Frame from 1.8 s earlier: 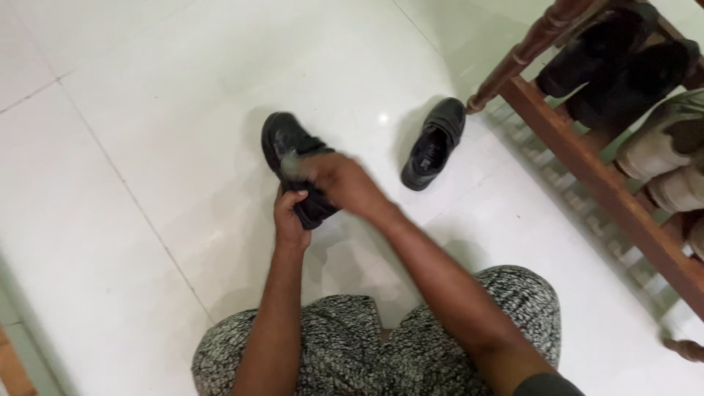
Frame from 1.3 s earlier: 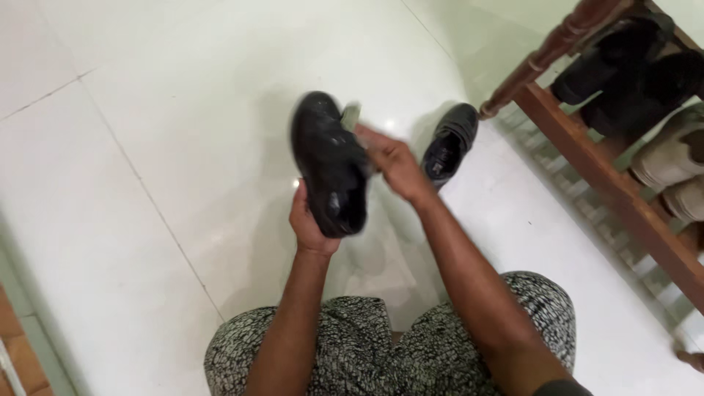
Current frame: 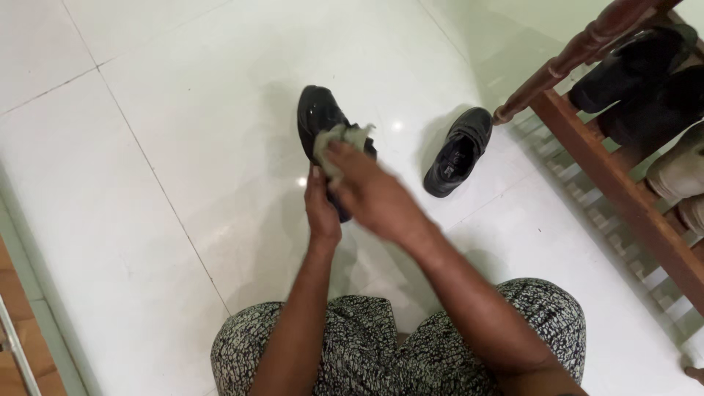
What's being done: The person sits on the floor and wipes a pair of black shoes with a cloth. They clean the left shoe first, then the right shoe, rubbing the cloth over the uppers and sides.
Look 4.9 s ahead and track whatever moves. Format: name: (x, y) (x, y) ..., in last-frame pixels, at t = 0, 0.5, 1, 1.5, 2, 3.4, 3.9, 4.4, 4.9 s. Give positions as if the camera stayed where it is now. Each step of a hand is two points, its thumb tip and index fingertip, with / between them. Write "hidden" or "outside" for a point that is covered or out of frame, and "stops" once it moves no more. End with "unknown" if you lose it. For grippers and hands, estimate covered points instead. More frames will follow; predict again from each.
black strap shoe: (327, 134) (346, 161) (332, 138) (352, 167) (323, 154) (280, 167) (352, 174) (320, 164) (352, 171)
grey-green cloth: (339, 143) (337, 92) (340, 176) (377, 92) (357, 180) (343, 170) (412, 128) (362, 170) (361, 115)
left hand: (318, 172)/(323, 152) (335, 177)/(334, 158) (305, 170)/(324, 157) (314, 171)/(364, 169) (291, 165)/(319, 152) (303, 168)/(308, 151) (317, 171)/(372, 184) (295, 170)/(335, 161) (342, 179)/(346, 158)
right hand: (340, 189)/(331, 147) (332, 100)/(344, 77) (338, 212)/(320, 189) (393, 97)/(380, 70) (358, 178)/(352, 157) (357, 200)/(338, 174) (423, 126)/(429, 93) (371, 165)/(358, 144) (345, 131)/(369, 72)

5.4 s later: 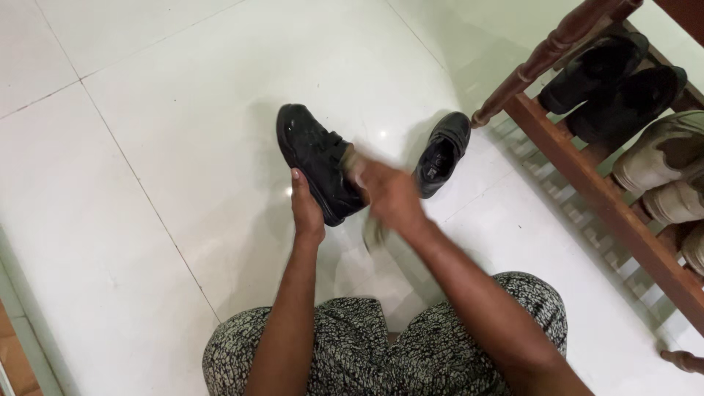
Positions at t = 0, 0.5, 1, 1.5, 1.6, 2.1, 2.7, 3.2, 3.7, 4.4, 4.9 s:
black strap shoe: (320, 165) (323, 176) (335, 171) (299, 162) (306, 162) (320, 159) (339, 185) (312, 150) (354, 188) (317, 150) (326, 164)
grey-green cloth: (359, 176) (317, 130) (340, 92) (346, 182) (359, 182) (358, 189) (307, 113) (337, 197) (393, 124) (392, 163) (356, 176)
left hand: (293, 172)/(309, 159) (302, 175)/(318, 164) (302, 172)/(331, 155) (269, 164)/(310, 150) (275, 167)/(308, 149) (305, 169)/(285, 153) (311, 176)/(306, 150) (290, 176)/(311, 159) (328, 181)/(371, 184) (303, 175)/(303, 156) (352, 190)/(302, 168)
right hand: (359, 170)/(356, 160) (311, 159)/(313, 114) (346, 88)/(348, 43) (351, 196)/(341, 172) (357, 189)/(350, 165) (337, 211)/(355, 168) (309, 143)/(298, 109) (356, 220)/(325, 207) (393, 133)/(392, 106) (368, 174)/(380, 140) (360, 187)/(366, 149)

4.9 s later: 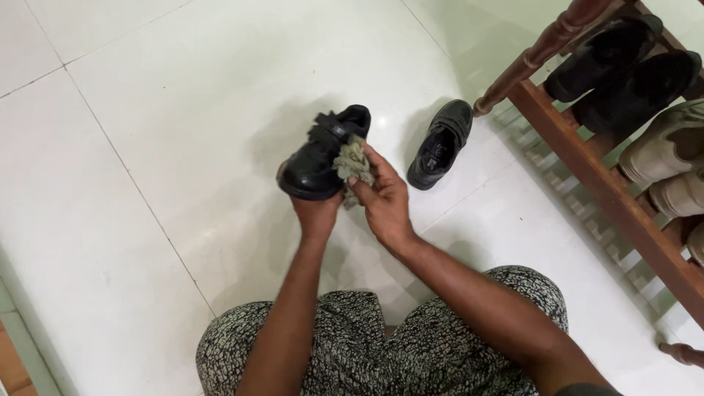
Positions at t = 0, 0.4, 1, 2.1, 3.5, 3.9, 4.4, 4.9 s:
black strap shoe: (322, 154) (316, 153) (334, 152) (342, 163) (320, 172) (328, 189) (284, 156) (330, 160)
grey-green cloth: (353, 167) (338, 152) (351, 151) (394, 113) (363, 132) (346, 137) (371, 156) (380, 143)
left hand: (349, 181)/(297, 159) (341, 182)/(288, 155) (340, 180)/(332, 168) (339, 197)/(327, 168) (287, 166)/(318, 155) (307, 174)/(344, 167) (252, 166)/(282, 144) (318, 165)/(307, 141)
right hand: (357, 179)/(364, 139) (358, 171)/(335, 145) (369, 145)/(345, 133) (413, 116)/(398, 92) (384, 124)/(375, 108) (371, 150)/(350, 113) (384, 144)/(364, 131) (354, 149)/(353, 126)

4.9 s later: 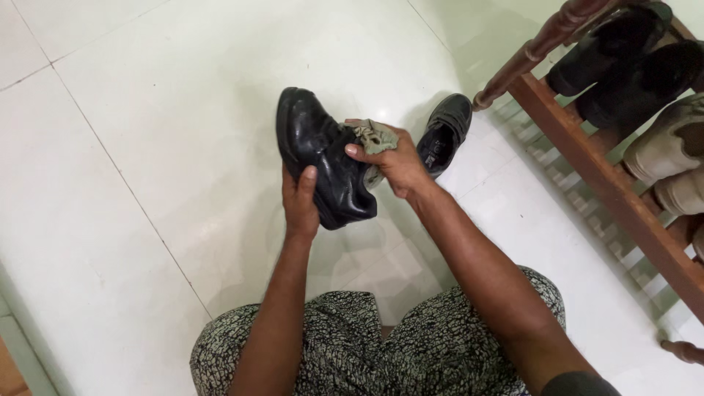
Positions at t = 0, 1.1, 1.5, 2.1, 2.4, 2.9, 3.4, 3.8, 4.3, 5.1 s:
black strap shoe: (324, 160) (288, 156) (315, 162) (292, 157) (311, 160) (294, 153) (298, 142) (331, 153) (311, 139) (340, 169)
grey-green cloth: (375, 142) (352, 141) (338, 145) (377, 112) (333, 137) (358, 143) (315, 181) (388, 110) (316, 183) (348, 115)
left hand: (311, 165)/(301, 140) (278, 168)/(253, 146) (320, 183)/(281, 150) (277, 178)/(264, 150) (308, 186)/(298, 154) (277, 176)/(270, 149) (284, 165)/(289, 148) (300, 170)/(312, 144) (302, 166)/(305, 146) (334, 168)/(315, 139)
right hand: (348, 149)/(347, 124) (347, 150)/(347, 125) (335, 155)/(329, 122) (388, 114)/(384, 91) (343, 154)/(332, 130) (371, 148)/(366, 127) (316, 200)/(296, 181) (383, 112)/(385, 81) (310, 196)/(288, 177) (345, 152)/(332, 114)

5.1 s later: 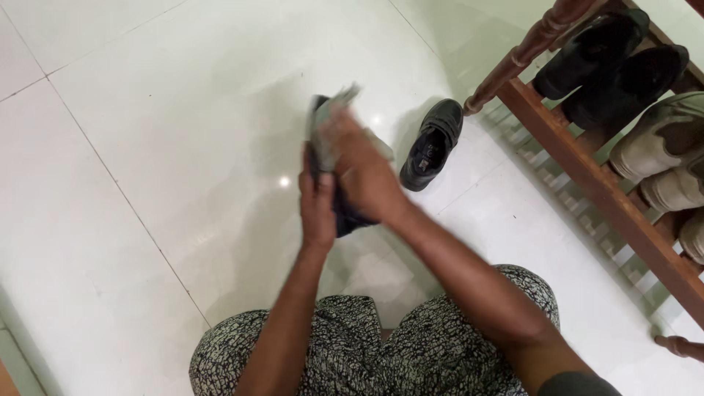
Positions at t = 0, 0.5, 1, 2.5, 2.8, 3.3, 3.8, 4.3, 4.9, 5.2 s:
black strap shoe: (334, 176) (269, 161) (325, 192) (299, 148) (298, 153) (320, 188) (308, 210) (293, 183) (310, 178) (272, 182)
grey-green cloth: (341, 124) (310, 178) (342, 119) (318, 143) (388, 131) (327, 145) (310, 144) (327, 165) (335, 152) (318, 184)
left hand: (328, 175)/(309, 148) (239, 172)/(267, 149) (297, 189)/(330, 180) (276, 176)/(271, 168) (239, 179)/(255, 155) (275, 168)/(301, 156) (278, 178)/(299, 170) (255, 185)/(275, 151) (307, 179)/(276, 153) (229, 178)/(244, 163)
right hand: (339, 160)/(326, 123) (348, 192)/(321, 175) (353, 142)/(343, 112) (337, 181)/(306, 158) (386, 125)/(378, 118) (333, 158)/(320, 138) (316, 176)/(305, 150) (334, 161)/(320, 163) (324, 167)/(325, 140) (335, 174)/(329, 168)

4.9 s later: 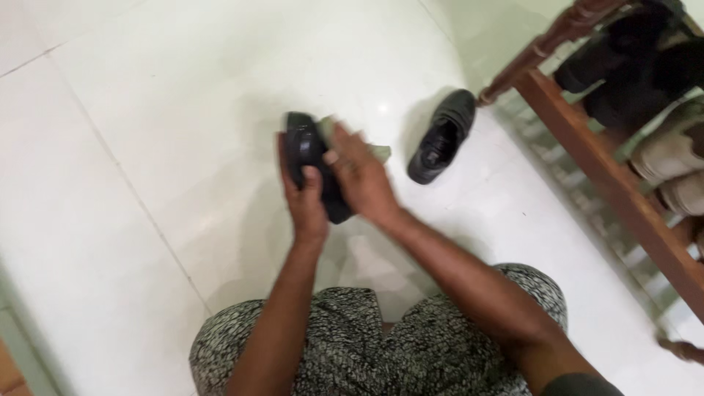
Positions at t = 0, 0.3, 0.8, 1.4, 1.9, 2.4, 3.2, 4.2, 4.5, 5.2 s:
black strap shoe: (316, 167) (277, 169) (280, 184) (267, 160) stops
black strap shoe: (441, 135) (441, 135) (442, 137) (365, 132) (333, 140) (368, 169) (370, 159) (356, 171) (345, 183) (353, 189)
grey-green cloth: (343, 140) (324, 173) (455, 189) (382, 205) (393, 162) (359, 120) (376, 94) (390, 109) (341, 120) (381, 121)
left hand: (313, 167)/(281, 139) (232, 164)/(248, 148) (284, 167)/(222, 170) (256, 159)/(231, 146) (325, 179)/(321, 140) (359, 202)/(332, 147) (364, 206)/(334, 147) (323, 181)/(359, 172) (311, 167)/(346, 159) (333, 168)/(370, 169)
right hand: (331, 156)/(333, 127) (343, 164)/(336, 156) (440, 144)/(458, 151) (389, 148)/(377, 145) (391, 157)/(378, 138) (381, 129)/(385, 80) (371, 104)/(385, 70) (402, 109)/(398, 74) (360, 145)/(349, 114) (401, 87)/(391, 67)

